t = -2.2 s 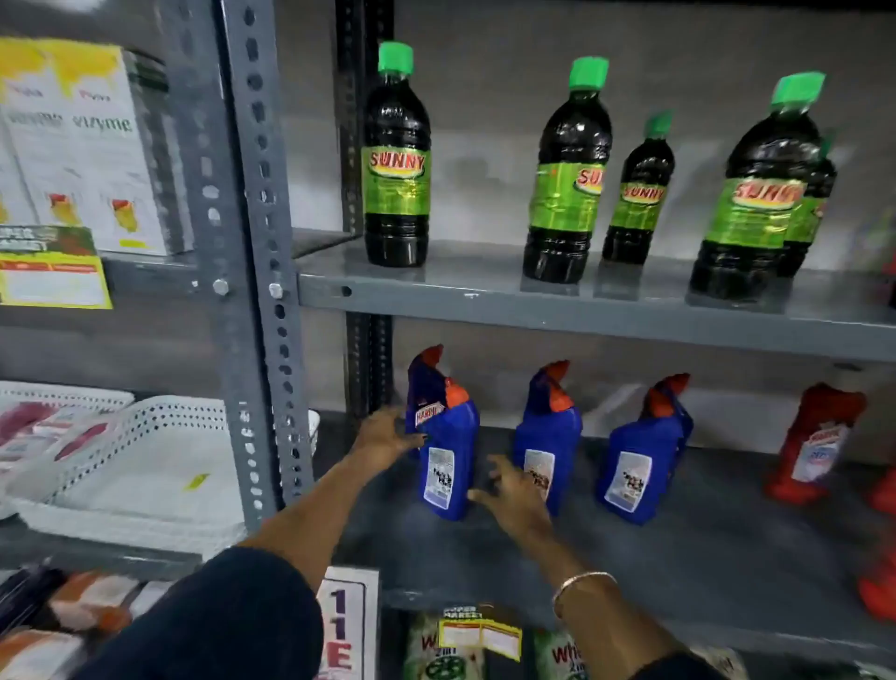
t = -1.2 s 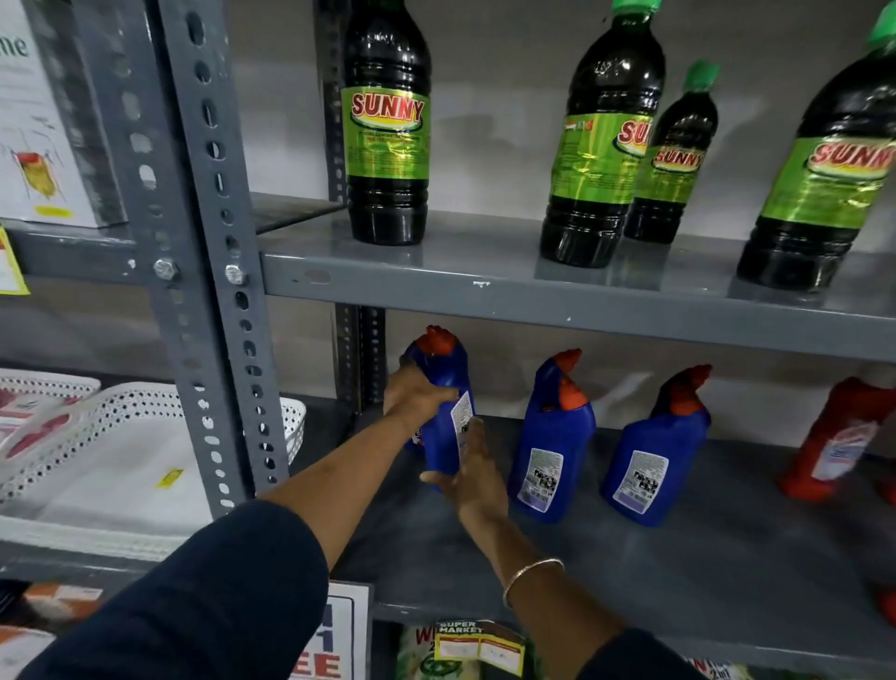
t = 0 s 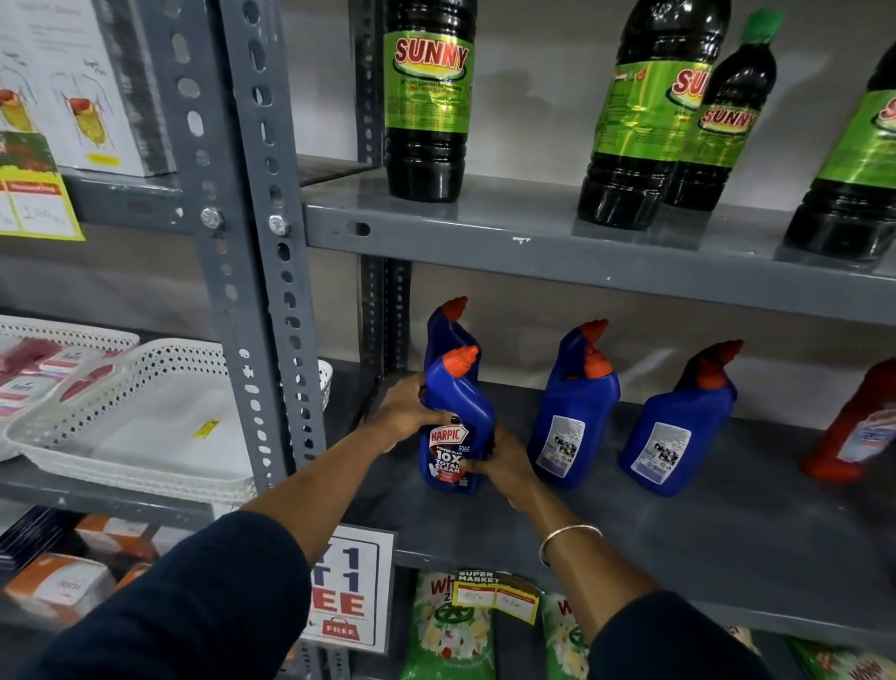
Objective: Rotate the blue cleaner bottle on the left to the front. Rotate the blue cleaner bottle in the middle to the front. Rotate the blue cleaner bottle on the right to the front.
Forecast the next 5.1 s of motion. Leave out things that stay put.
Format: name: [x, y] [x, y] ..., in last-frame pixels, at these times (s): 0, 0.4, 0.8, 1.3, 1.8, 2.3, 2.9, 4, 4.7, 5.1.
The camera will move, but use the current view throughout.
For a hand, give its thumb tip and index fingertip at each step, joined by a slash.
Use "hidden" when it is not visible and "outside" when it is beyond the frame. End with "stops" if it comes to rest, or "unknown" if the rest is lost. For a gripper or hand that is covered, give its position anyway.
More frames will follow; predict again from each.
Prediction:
blue Harpic bottle with orange cap: [574, 422] [574, 422] [574, 422] [574, 422] [579, 419] [589, 382] [589, 414] [583, 438] stops
blue Harpic bottle with orange cap: [675, 433] [675, 433] [675, 433] [675, 433] [675, 433] [675, 433] [675, 433] [675, 433] [679, 436] [706, 427]
left hand: [456, 422]/[450, 391] [454, 427]/[448, 393] [457, 434]/[450, 395] [570, 362]/[560, 323] [573, 417]/[575, 389] [612, 374]/[573, 351] [590, 411]/[586, 378] [683, 404]/[669, 342] [692, 434]/[678, 397] [717, 427]/[697, 399]
right hand: [457, 471]/[468, 428] [459, 473]/[467, 430] [459, 478]/[477, 432] [567, 460]/[597, 444] [577, 454]/[585, 437] [557, 436]/[604, 403] [580, 472]/[583, 430] [672, 492]/[695, 467] [680, 477]/[684, 455] [712, 469]/[707, 444]

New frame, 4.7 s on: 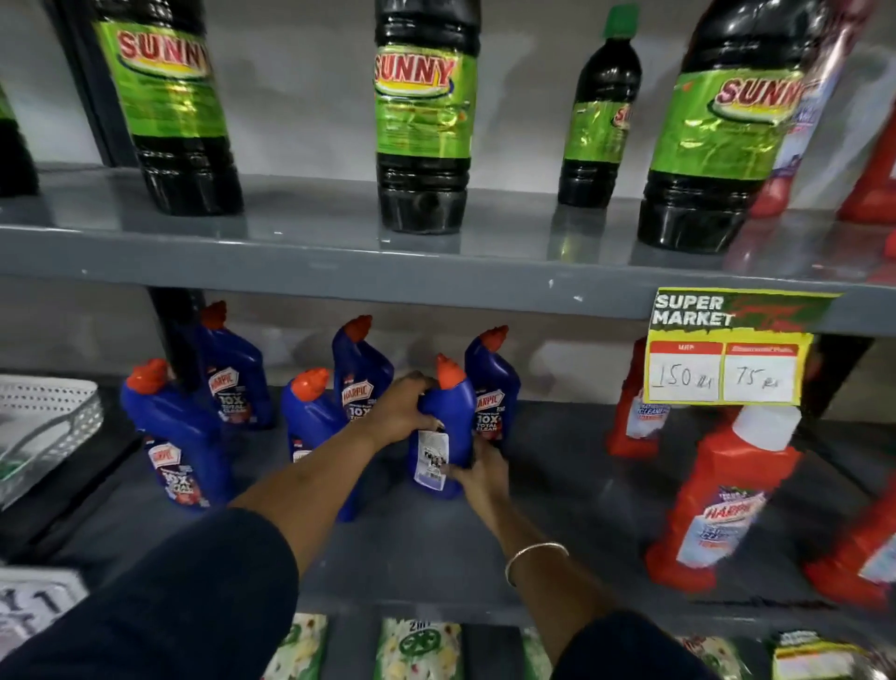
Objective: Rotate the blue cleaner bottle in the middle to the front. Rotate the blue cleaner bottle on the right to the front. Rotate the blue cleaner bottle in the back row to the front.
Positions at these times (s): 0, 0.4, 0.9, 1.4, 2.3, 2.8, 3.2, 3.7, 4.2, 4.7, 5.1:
blue Harpic bottle with orange cap: [316, 435] [316, 435] [316, 435] [316, 435] [316, 435] [316, 435] [316, 435] [325, 446] [329, 484] stops
blue Harpic bottle with orange cap: [444, 429] [452, 419] [457, 385] [452, 434] [461, 445] [471, 480] stops
left hand: [438, 427]/[437, 389] [442, 418]/[436, 390] [473, 381]/[443, 378] [446, 429]/[435, 389] [446, 464]/[438, 450] [457, 509]/[441, 492] [364, 488]/[341, 454] [306, 453]/[305, 440] [308, 496]/[295, 478] [173, 490]/[155, 474] [149, 437]/[153, 438]
right hand: [442, 471]/[459, 448] [458, 461]/[461, 435] [425, 454]/[479, 404] [447, 483]/[460, 429] [459, 489]/[473, 465] [470, 532]/[489, 505] [434, 538]/[461, 495] [326, 492]/[355, 472] [335, 532]/[360, 511] [266, 543]/[284, 518] [179, 486]/[226, 461]

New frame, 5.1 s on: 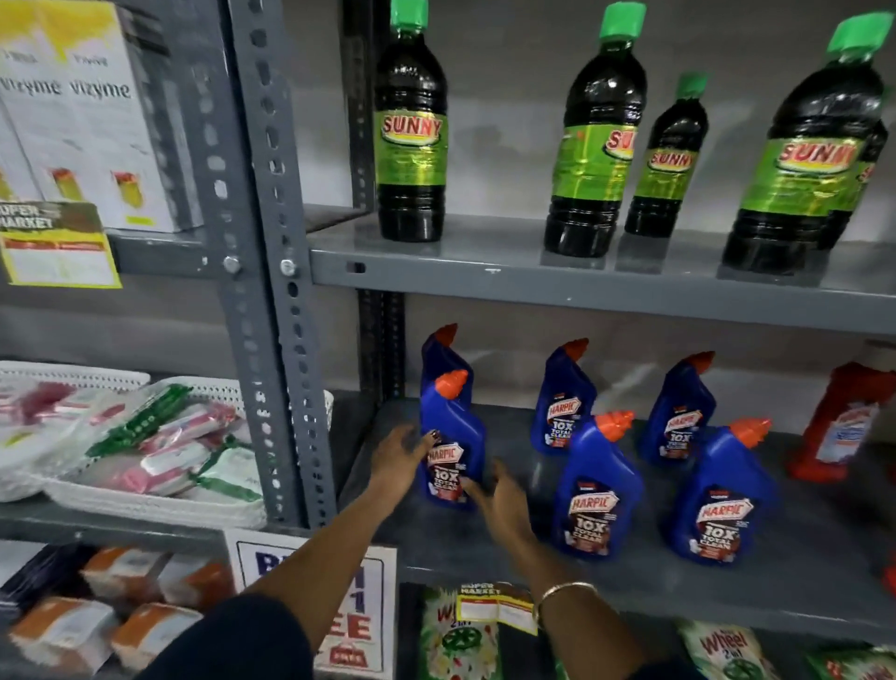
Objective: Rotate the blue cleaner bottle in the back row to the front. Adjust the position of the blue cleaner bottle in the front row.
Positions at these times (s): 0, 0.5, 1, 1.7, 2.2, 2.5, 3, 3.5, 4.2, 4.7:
blue Harpic bottle with orange cap: [451, 443] [450, 462] [451, 480] [435, 471] stops
left hand: [435, 437]/[421, 439] [440, 451]/[424, 454] [442, 491]/[431, 462] [422, 488]/[415, 461] [418, 486]/[415, 457] [429, 493]/[411, 442] [563, 502]/[541, 437] [588, 514]/[566, 488] [593, 513]/[571, 483] [719, 531]/[696, 463]
right hand: [461, 481]/[483, 462] [461, 486]/[475, 486] [457, 517]/[473, 501] [441, 514]/[454, 497] [439, 512]/[454, 493] [446, 513]/[472, 491] [606, 537]/[635, 524] [598, 530]/[600, 514] [604, 530]/[603, 512] [739, 538]/[768, 530]

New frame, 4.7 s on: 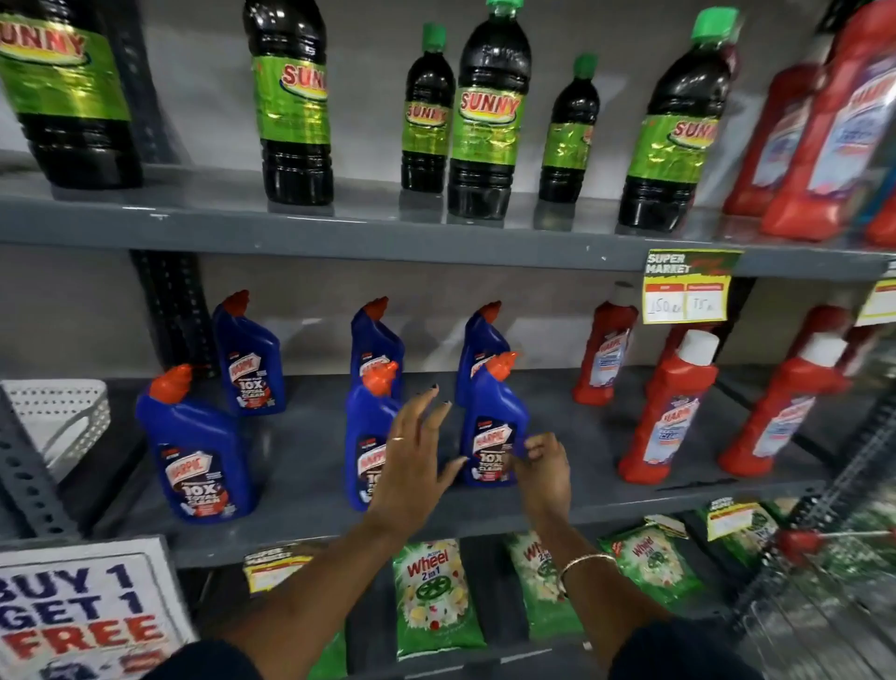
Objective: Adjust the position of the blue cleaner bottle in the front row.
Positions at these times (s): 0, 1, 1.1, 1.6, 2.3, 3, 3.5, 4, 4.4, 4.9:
blue Harpic bottle with orange cap: [493, 425] [515, 429] stops
left hand: [467, 455]/[446, 399] [514, 426]/[496, 423] [514, 427]/[496, 423] [511, 429]/[496, 418] [502, 433]/[479, 379] [372, 467]/[363, 446] [370, 471]/[360, 448] [253, 461]/[187, 420] [195, 481]/[178, 449] [187, 480]/[184, 444]
right hand: [505, 459]/[523, 448] [523, 467]/[531, 452] [523, 467]/[533, 453] [528, 468]/[534, 454] [527, 468]/[537, 436] [519, 469]/[518, 444] [520, 469]/[521, 444] [461, 435]/[514, 374] [372, 458]/[397, 409] [370, 455]/[393, 411]

